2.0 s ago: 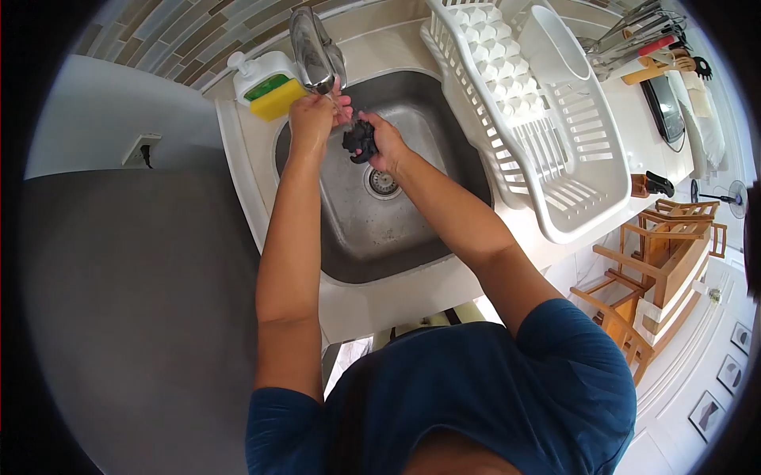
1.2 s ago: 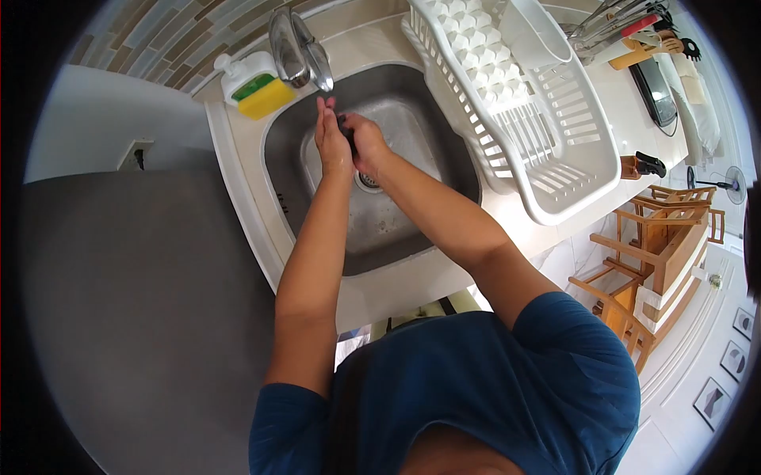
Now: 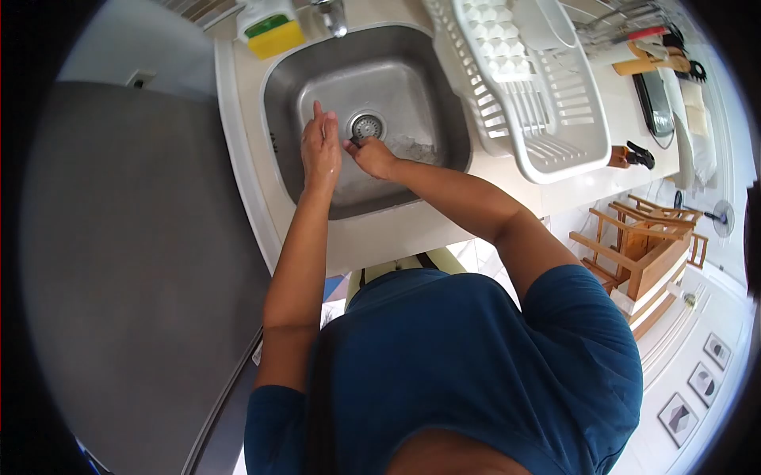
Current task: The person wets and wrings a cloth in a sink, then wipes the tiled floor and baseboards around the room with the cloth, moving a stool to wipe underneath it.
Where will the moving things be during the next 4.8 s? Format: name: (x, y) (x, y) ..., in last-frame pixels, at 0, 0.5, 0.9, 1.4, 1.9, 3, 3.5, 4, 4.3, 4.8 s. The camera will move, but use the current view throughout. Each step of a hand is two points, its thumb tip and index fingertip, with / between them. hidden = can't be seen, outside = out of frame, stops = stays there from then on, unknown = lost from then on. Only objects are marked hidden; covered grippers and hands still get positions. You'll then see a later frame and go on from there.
dark gray cloth: (357, 141) (372, 106) (389, 146) (502, 307) (482, 432) (578, 375) (587, 367) (597, 363) stops
wooden slat-back chair: (606, 261) (606, 261) (606, 261) (606, 261) (606, 261) (606, 261) (616, 359) (630, 348) (635, 339) (636, 340)
wooden slat-back chair: (648, 226) (648, 226) (648, 226) (648, 226) (648, 226) (648, 226) (648, 226) (648, 226) (664, 216) (658, 206)
left hand: (332, 114)/(316, 104) (348, 101)/(336, 87) (399, 117)/(395, 107) (484, 298)/(519, 282) (487, 421)/(508, 423) (614, 342)/(626, 340) (603, 343)/(605, 342) (644, 305)/(646, 298) (679, 238)/(684, 222) (672, 219)/(672, 212)
right hand: (342, 143)/(355, 160) (359, 109)/(362, 117) (406, 134)/(399, 123) (530, 320)/(532, 318) (492, 440)/(492, 436) (599, 380)/(590, 370) (596, 367)/(593, 368) (604, 362)/(601, 362) stops

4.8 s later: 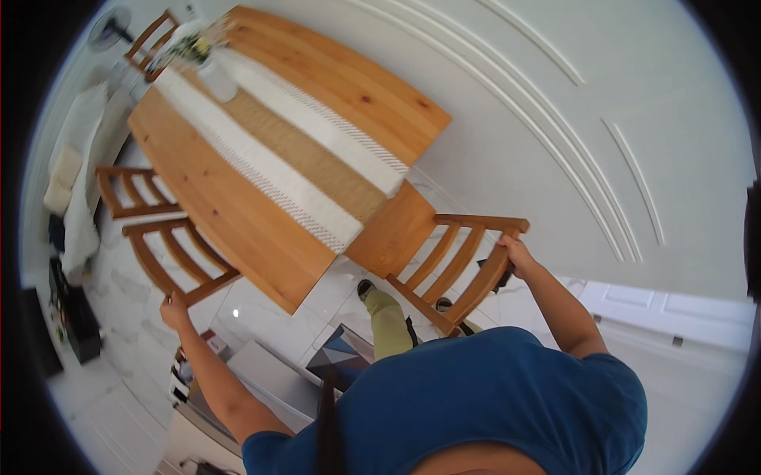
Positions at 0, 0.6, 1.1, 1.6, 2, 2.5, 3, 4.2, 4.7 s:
dark gray cloth: (502, 273) (599, 326) (631, 353) (659, 324) (671, 272) (680, 206) (677, 154) (655, 74) (637, 45)
wooden slat-back chair: (426, 252) (555, 323) (555, 323) hidden hidden hidden hidden hidden hidden
wooden slat-back chair: (181, 258) (467, 458) hidden hidden hidden hidden hidden hidden hidden
left hand: (171, 290)/(167, 294) (628, 308)/(638, 292) (632, 350)/(636, 344) (660, 317)/(662, 320) (665, 266)/(668, 265) (678, 199)/(681, 194) (669, 142)/(669, 141) (636, 64)/(631, 58) (617, 32)/(611, 27)
right hand: (497, 237)/(494, 239) (608, 318)/(612, 310) (641, 346)/(642, 347) (662, 326)/(659, 328) (678, 270)/(676, 272) (683, 208)/(682, 209) (683, 157)/(682, 157) (651, 71)/(652, 72) (635, 43)/(635, 43)

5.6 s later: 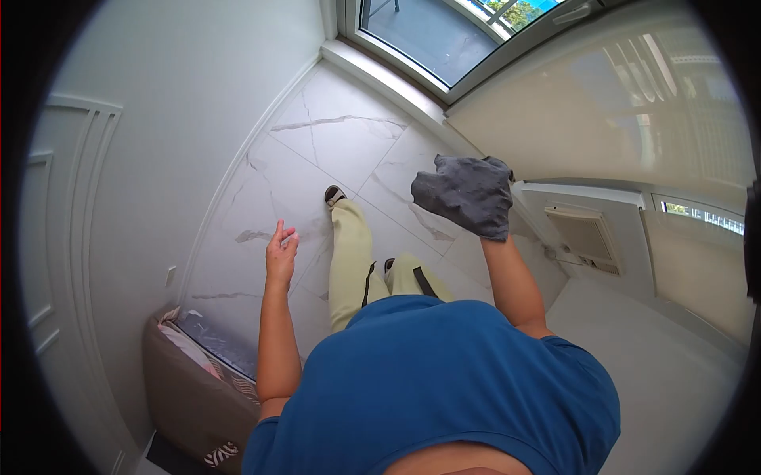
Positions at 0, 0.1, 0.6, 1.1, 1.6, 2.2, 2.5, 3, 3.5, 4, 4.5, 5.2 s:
dark gray cloth: (468, 194) (463, 168) (453, 115) (359, 57) (354, 56) (353, 83) (309, 85) (317, 107) (327, 155) (306, 145) (333, 105) (354, 138)
left hand: (297, 229)/(282, 214) (296, 193)/(284, 177) (333, 117)/(328, 107) (303, 134)/(294, 126) (295, 155)/(283, 148) (277, 191)/(265, 194) (274, 192)/(264, 196) (280, 185)/(268, 190) (287, 167)/(275, 168) (304, 154)/(295, 148) (310, 170)/(300, 166) (305, 162)/(296, 158)
right hand: (443, 182)/(459, 177) (442, 157)/(456, 154) (441, 107)/(453, 105) (347, 64)/(352, 49) (350, 62)/(340, 54) (348, 94)/(347, 83) (299, 93)/(303, 81) (314, 118)/(310, 107) (339, 167)/(326, 162) (312, 162)/(302, 152) (327, 120)/(326, 105) (355, 156)/(347, 145)

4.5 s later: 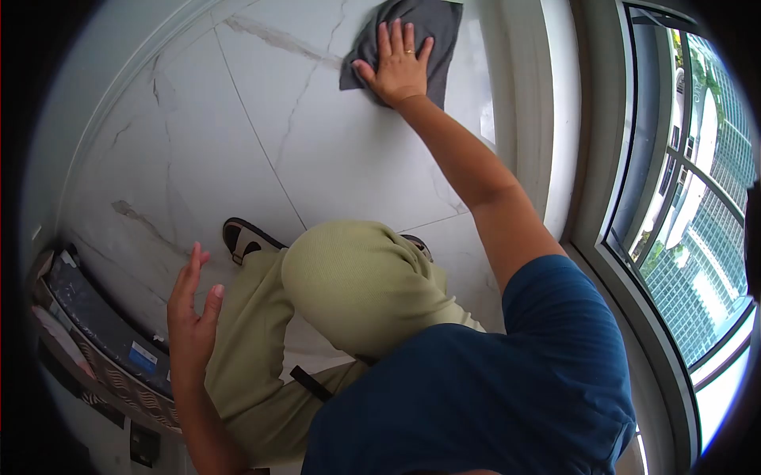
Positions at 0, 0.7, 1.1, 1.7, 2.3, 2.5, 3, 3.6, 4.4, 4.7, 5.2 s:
dark gray cloth: (404, 50) (386, 148) (297, 27) (304, 54) (210, 213) (173, 143) (159, 232) (121, 261) (135, 291) (103, 263) (139, 195)
left hand: (217, 288)/(197, 243) (206, 268)/(187, 219) (182, 337)/(154, 302) (207, 368)/(193, 356) (193, 313)/(181, 312) (180, 306)/(173, 312) (161, 294)/(157, 301) stops
right hand: (362, 71)/(389, 35) (363, 189)/(363, 154) (256, 54)/(277, 4) (279, 78)/(280, 38) (223, 227)/(196, 211) (160, 162)/(153, 128) (170, 241)/(150, 226) (134, 273)/(123, 267) (142, 298)/(136, 295) (111, 273)/(99, 267) (139, 200)/(130, 181)

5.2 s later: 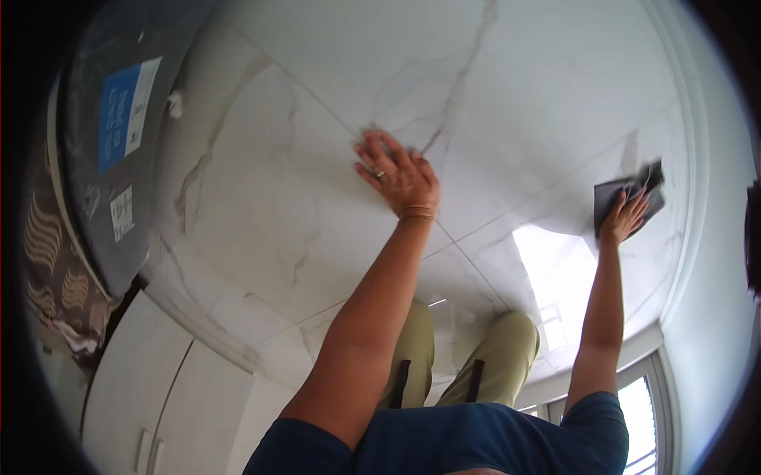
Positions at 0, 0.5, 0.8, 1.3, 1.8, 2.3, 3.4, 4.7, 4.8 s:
dark gray cloth: (629, 202) (536, 178) (581, 309) (546, 350) (551, 363) (494, 379) (482, 380) (367, 402) (394, 408)
left hand: (416, 156)/(379, 132) (409, 151)/(375, 129) (398, 142)/(364, 123) (530, 327)/(550, 318) (524, 334)/(542, 330) (525, 334)/(543, 329) (529, 332)/(546, 328) (411, 391)/(423, 393) (409, 390)/(421, 392)
right hand: (619, 186)/(642, 187) (493, 195)/(525, 169) (589, 290)/(596, 300) (547, 340)/(557, 343) (553, 360)/(559, 362) (498, 371)/(501, 376) (478, 377)/(481, 379) (380, 402)/(372, 405) (406, 405)/(401, 409)

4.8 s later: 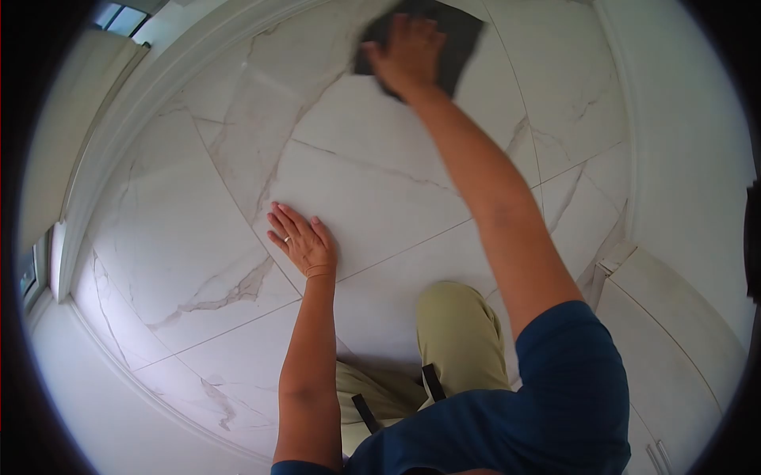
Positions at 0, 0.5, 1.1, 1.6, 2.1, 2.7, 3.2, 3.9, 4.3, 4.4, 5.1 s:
dark gray cloth: (419, 45) (478, 25) (429, 58) (316, 202) (578, 151) (513, 47) (534, 9) (614, 101) (614, 109) (586, 74) (590, 252)
left hand: (315, 217)/(282, 204) (314, 220)/(281, 204) (313, 217)/(279, 203) (304, 217)/(270, 203) (480, 121)/(469, 91) (489, 106)/(472, 76) (488, 106)/(469, 77) (490, 108)/(474, 78) (493, 105)/(477, 75) (490, 104)/(474, 75) (483, 101)/(468, 72)
right hand: (365, 53)/(399, 23) (465, 13)/outside (413, 54)/(432, 27) (301, 243)/(289, 209) (562, 153)/(580, 138) (506, 56)/(505, 31) outside (609, 95)/(621, 95) (603, 92)/(612, 97) (572, 70)/(582, 65) (581, 240)/(593, 243)

